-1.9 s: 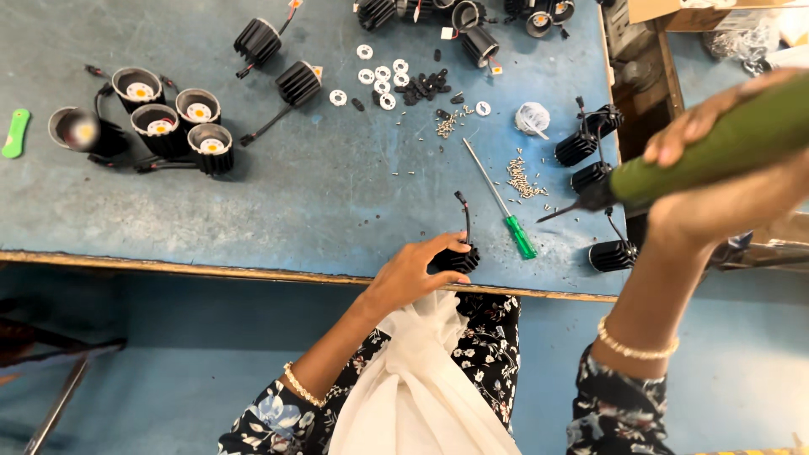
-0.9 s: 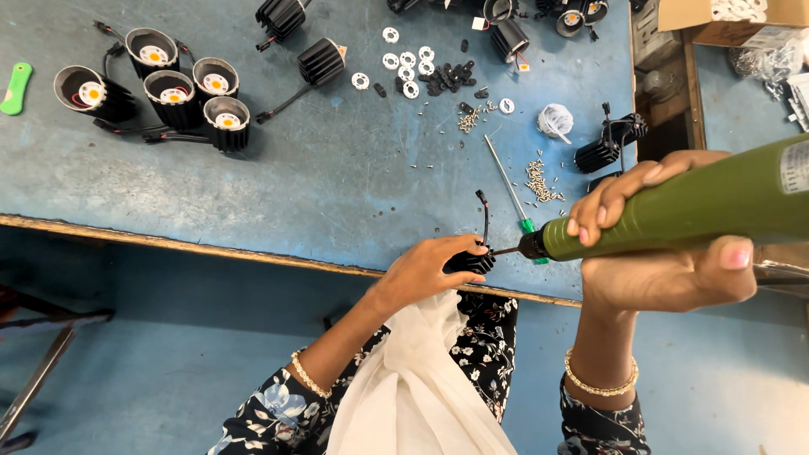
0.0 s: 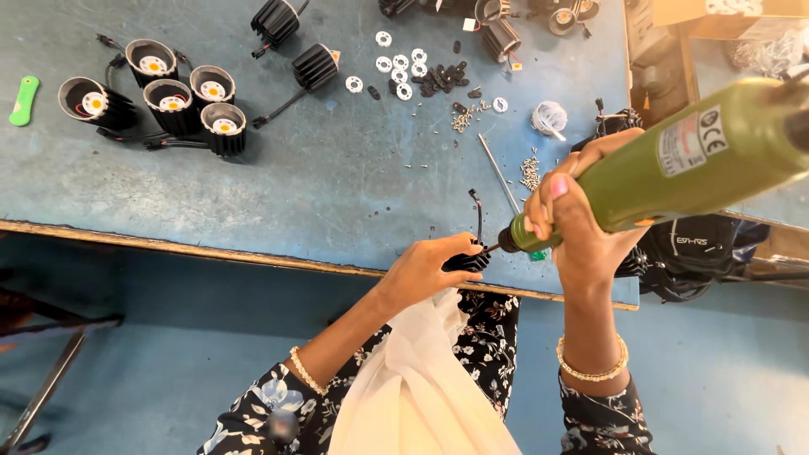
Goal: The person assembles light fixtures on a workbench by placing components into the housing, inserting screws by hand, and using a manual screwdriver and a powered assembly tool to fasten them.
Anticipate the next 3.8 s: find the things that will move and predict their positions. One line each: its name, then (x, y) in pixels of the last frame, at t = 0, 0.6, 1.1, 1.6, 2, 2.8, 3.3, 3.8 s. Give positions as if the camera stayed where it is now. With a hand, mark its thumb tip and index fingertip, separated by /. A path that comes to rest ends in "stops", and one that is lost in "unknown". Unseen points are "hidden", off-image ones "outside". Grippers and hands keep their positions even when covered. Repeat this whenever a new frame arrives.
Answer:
green electric screwdriver: (645, 177) (658, 183) (653, 183) (647, 187) (652, 197) (672, 214) (659, 167) (653, 165)
left hand: (478, 277)/(471, 246) (475, 262)/(478, 252) (479, 261)/(478, 249) (477, 280)/(471, 239) stops
right hand: (560, 170)/(586, 175) (570, 179)/(599, 180) (564, 179)/(594, 178) (564, 183)/(589, 184) (566, 188)/(593, 189) (584, 196)/(611, 197) (578, 165)/(608, 161) (573, 162)/(605, 153)

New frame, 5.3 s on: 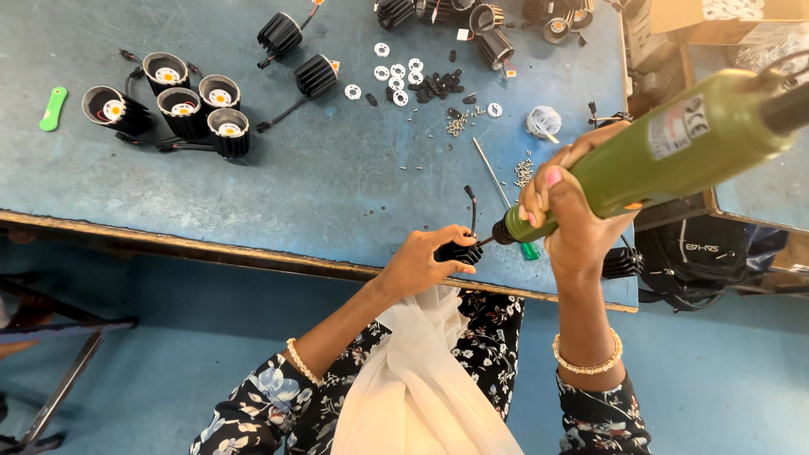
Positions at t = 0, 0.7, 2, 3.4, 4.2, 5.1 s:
green electric screwdriver: (628, 164) (624, 165) (625, 178) (803, 197) (778, 211) (730, 213)
black finned light housing with wire: (458, 252) (458, 253) (461, 257) (492, 327) (500, 343) (458, 257)
left hand: (470, 272)/(466, 238) (472, 270)/(468, 237) (472, 277)/(467, 248) (481, 360)/(481, 306) (502, 377)/(505, 338) (465, 276)/(462, 249)
right hand: (552, 165)/(577, 164) (552, 166)/(575, 164) (556, 182)/(589, 160) (725, 190)/(739, 189) (699, 202)/(710, 206) (670, 198)/(683, 193)

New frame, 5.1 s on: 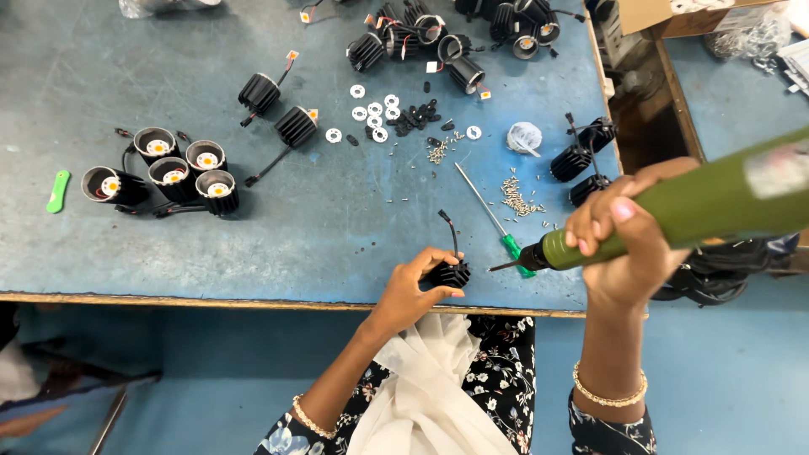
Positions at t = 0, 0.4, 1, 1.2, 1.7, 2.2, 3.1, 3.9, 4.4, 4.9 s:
green electric screwdriver: (683, 210) (631, 200) (610, 186) (600, 183) (562, 154) (571, 164) (565, 156) (572, 176) (572, 184) (565, 187)
left hand: (456, 292)/(450, 266) (462, 289)/(451, 263) (459, 287)/(454, 259) (463, 288)/(454, 260) (456, 285)/(457, 257) (457, 288)/(453, 255) stops
right hand: (623, 201)/(637, 194) (590, 190)/(604, 175) (566, 179)/(580, 172) (551, 178)/(568, 168) (498, 169)/(520, 164) (505, 172)/(526, 167) (504, 171)/(523, 169) (500, 188)/(524, 185) (500, 194)/(527, 192) (489, 198)/(514, 184)

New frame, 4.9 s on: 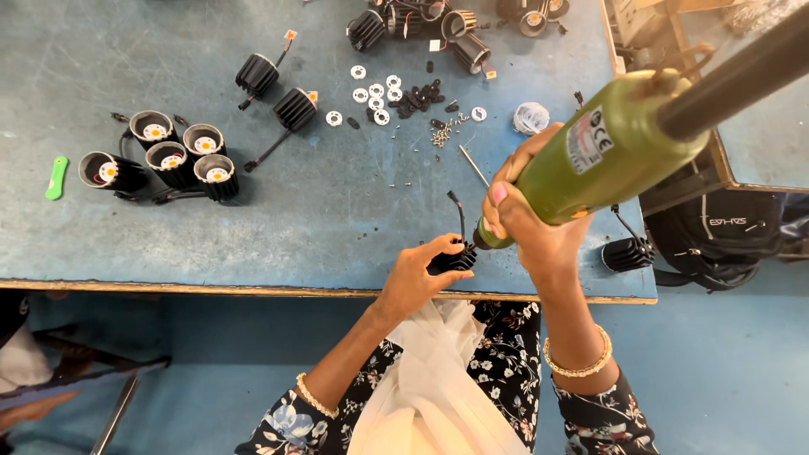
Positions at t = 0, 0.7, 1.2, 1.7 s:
green electric screwdriver: (575, 171) (593, 161) (749, 107) (752, 113)
black finned light housing with wire: (451, 259) (453, 257) (461, 268) (479, 315)
left hand: (469, 276)/(458, 240) (470, 274)/(456, 245) (458, 279)/(448, 250) (488, 346)/(472, 299)
right hand: (496, 183)/(521, 168) (521, 173)/(546, 156) (669, 109)/(679, 121) (681, 113)/(705, 85)

